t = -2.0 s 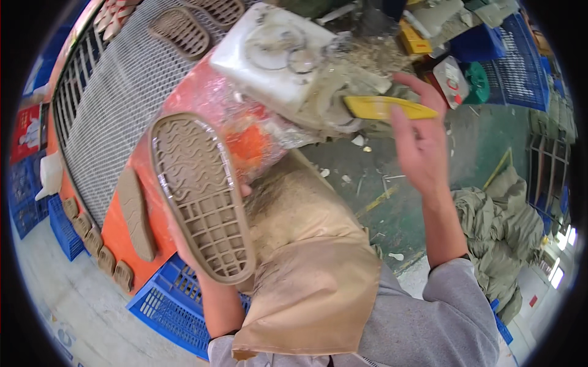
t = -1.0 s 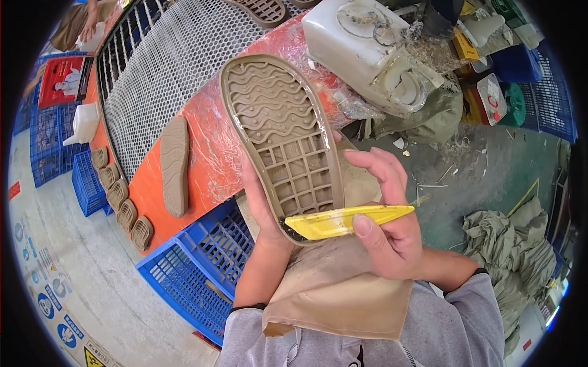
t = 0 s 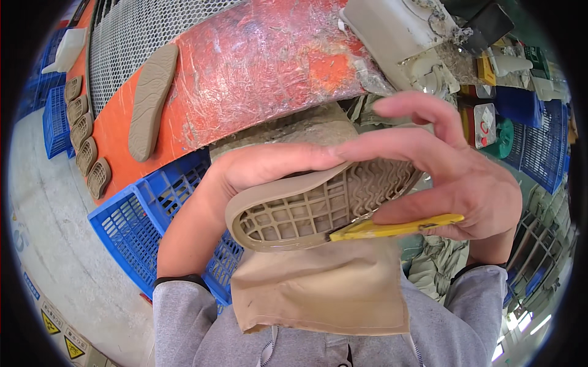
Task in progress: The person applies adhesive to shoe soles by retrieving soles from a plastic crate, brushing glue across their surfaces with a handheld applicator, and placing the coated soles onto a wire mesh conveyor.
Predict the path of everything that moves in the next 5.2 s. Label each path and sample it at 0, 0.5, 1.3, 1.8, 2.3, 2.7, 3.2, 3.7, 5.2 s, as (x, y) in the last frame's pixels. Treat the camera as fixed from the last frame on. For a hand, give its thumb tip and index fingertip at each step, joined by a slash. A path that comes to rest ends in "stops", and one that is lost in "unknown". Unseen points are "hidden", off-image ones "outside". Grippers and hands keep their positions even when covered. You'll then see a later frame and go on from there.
yellow glue brush: (395, 228) (369, 199) (445, 130) (463, 117) (456, 103) (421, 142) (340, 109) (333, 214) (437, 184)
tan shoe sole: (326, 202) (289, 83) outside stops
tan shoe sole: (152, 101) (152, 101) (152, 101) (159, 115) (206, 139) (248, 117) (290, 116) (294, 120) (341, 191)
left hand: (337, 153)/(362, 150) (253, 59)/(292, 47) (159, 75)/(134, 62) (182, 118)/(151, 98) (228, 159)/(207, 127) (286, 138)/(242, 95) (235, 148)/(263, 82) (245, 143)/(238, 85) (352, 220)/(366, 141)
right hand: (401, 222)/(390, 209) (377, 194)/(360, 176) (446, 142)/(432, 130) (468, 123)/(462, 116) (460, 109)/(456, 103) (438, 140)/(425, 122) (355, 112)/(329, 106) (343, 214)/(326, 204) (448, 184)/(430, 184)

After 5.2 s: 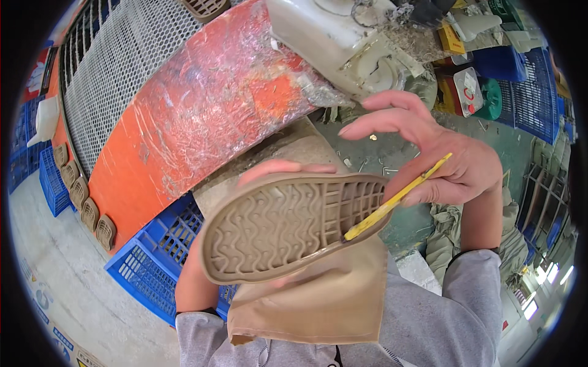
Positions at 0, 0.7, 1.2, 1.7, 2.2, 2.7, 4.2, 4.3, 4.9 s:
yellow glue brush: (398, 197) (425, 92) (296, 153) (303, 221) (281, 274) (315, 253) (385, 188) (378, 178) (379, 140)
tan shoe sole: (294, 227) (210, 152) (249, 154) (229, 149) (264, 233) (271, 238) (161, 203) (158, 203) (244, 203)
left hand: (299, 258)/(301, 180) (173, 167)/(198, 124) (209, 165)/(226, 122) (190, 162)/(208, 118) (265, 201)/(287, 139) (273, 198)/(304, 177) (165, 176)/(195, 137) (166, 180)/(192, 144) (229, 220)/(253, 194)
right hand: (409, 198)/(393, 196) (433, 98)/(423, 94) (310, 153)/(285, 149) (308, 223)/(297, 215) (285, 286)/(274, 272) (320, 260)/(306, 248) (408, 199)/(365, 178) (398, 192)/(360, 179) (398, 152)/(370, 149)

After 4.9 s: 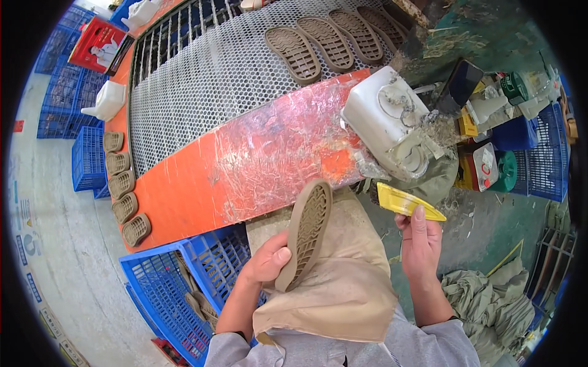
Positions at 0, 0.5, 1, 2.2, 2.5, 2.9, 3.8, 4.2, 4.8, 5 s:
yellow glue brush: (410, 202) (393, 213) (382, 210) (285, 207) (274, 207) (251, 221) (263, 224) (278, 215) (341, 206) (361, 199)
tan shoe sole: (305, 235) (245, 47) (262, 12) outside stops
bunch of tan shoe soles: hidden hidden hidden (205, 300) (209, 312) (213, 298) (220, 326) (203, 285) (197, 260) (192, 265)
left hand: (284, 248)/(305, 234) (223, 45)/(244, 37) (249, 16)/(253, 17) (211, 315)/(217, 317) (203, 323)/(207, 320) (216, 296)/(213, 302) (217, 322)/(217, 325) (204, 286)/(195, 289) (198, 254)/(185, 257) (193, 268)/(181, 269)
right hand: (422, 211)/(402, 208) (399, 221)/(384, 224) (390, 213)/(377, 214) (298, 207)/(290, 209) (286, 210)/(279, 210) (257, 223)/(256, 225) (272, 225)/(270, 235) (289, 217)/(285, 228) (349, 212)/(338, 221) (368, 206)/(355, 213)

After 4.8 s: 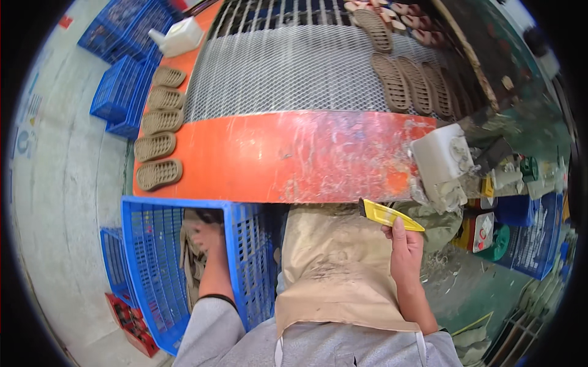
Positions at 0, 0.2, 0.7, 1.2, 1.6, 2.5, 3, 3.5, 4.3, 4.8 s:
yellow glue brush: (390, 216) (403, 216) (408, 218) (396, 218) (390, 213) (357, 146) (344, 138) (370, 207) (462, 215) (461, 214)
bunch of tan shoe soles: (198, 231) (191, 235) (188, 227) (177, 260) (144, 183) (257, 149) (216, 136) (227, 138) stops
tan shoe sole: hidden hidden hidden hidden hidden (287, 122) (329, 109) (338, 165) (339, 183) (316, 199)
left hand: (201, 226)/(186, 224) (190, 238)/(177, 235) (189, 230)/(173, 226) (181, 257)/(170, 258) (160, 224)/(120, 192) (270, 172)/(263, 127) (235, 149)/(218, 120) (277, 135)/(254, 106) (349, 200)/(327, 143) (314, 222)/(306, 178)
right hand: (398, 221)/(383, 228) (408, 222)/(394, 226) (414, 223)/(400, 226) (401, 222)/(388, 225) (398, 218)/(384, 223) (349, 161)/(360, 139) (341, 155)/(348, 129) (363, 222)/(371, 199) (464, 218)/(458, 220) (463, 217)/(456, 228)

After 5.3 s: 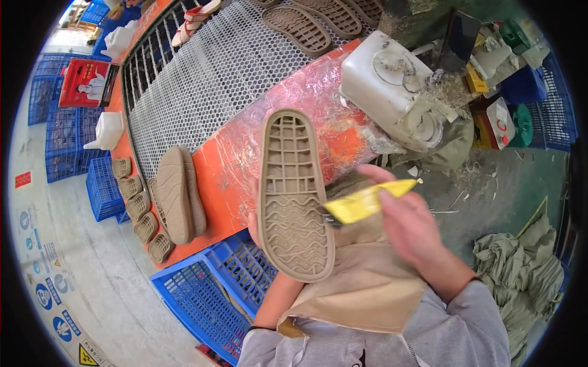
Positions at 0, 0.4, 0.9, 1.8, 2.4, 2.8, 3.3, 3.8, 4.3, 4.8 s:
yellow glue brush: (367, 201) (327, 182) (330, 260) (379, 270) (466, 139) (451, 133) (367, 192) (359, 225) (351, 262) (350, 277)
tan shoe sole: (294, 195) (307, 194) (301, 203) (341, 269) (293, 185) (293, 187) (317, 191) (310, 190) (318, 211) (330, 266)
left hand: (274, 221)/(257, 182) (270, 215)/(276, 179) (259, 219)/(265, 178) (353, 297)/(361, 211) (246, 201)/(270, 163) (256, 188)/(282, 158) (275, 185)/(315, 157) (279, 189)/(314, 156) (278, 199)/(307, 163) (347, 235)/(370, 204)
right hand: (385, 196)/(365, 183) (340, 180)/(320, 170) (337, 258)/(327, 257) (374, 291)/(369, 274) (470, 141)/(461, 140) (455, 136)/(452, 137) (380, 192)/(364, 197) (364, 227)/(352, 224) (355, 265)/(352, 263) (350, 282)/(350, 270)

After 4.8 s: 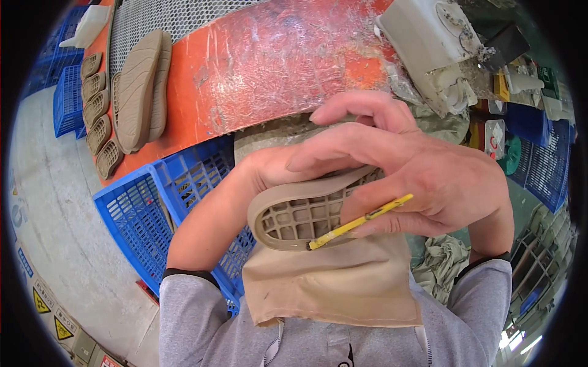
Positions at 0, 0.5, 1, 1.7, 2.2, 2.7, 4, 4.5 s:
yellow glue brush: (360, 222) (439, 152) (452, 142) (423, 133) (479, 131) (474, 114) (362, 202) (380, 240)
tan shoe sole: (322, 204) (347, 170) outside outside outside outside outside hidden
tan shoe sole: (137, 91) (137, 91) (137, 91) (139, 80) (102, 70) (229, 121) (319, 120) (333, 197)
left hand: (359, 166)/(393, 138) (356, 120)/(375, 141) outside (151, 72)/(128, 67) (136, 83)/(98, 69) (255, 144)/(201, 88) (282, 122)/(274, 72) (369, 218)/(400, 155)
right hand: (362, 228)/(359, 213) (423, 182)/(409, 171) (450, 156)/(441, 138) (425, 142)/(415, 133) (480, 138)/(474, 130) (476, 117)/(473, 117) (373, 200)/(359, 193) (379, 253)/(364, 243)

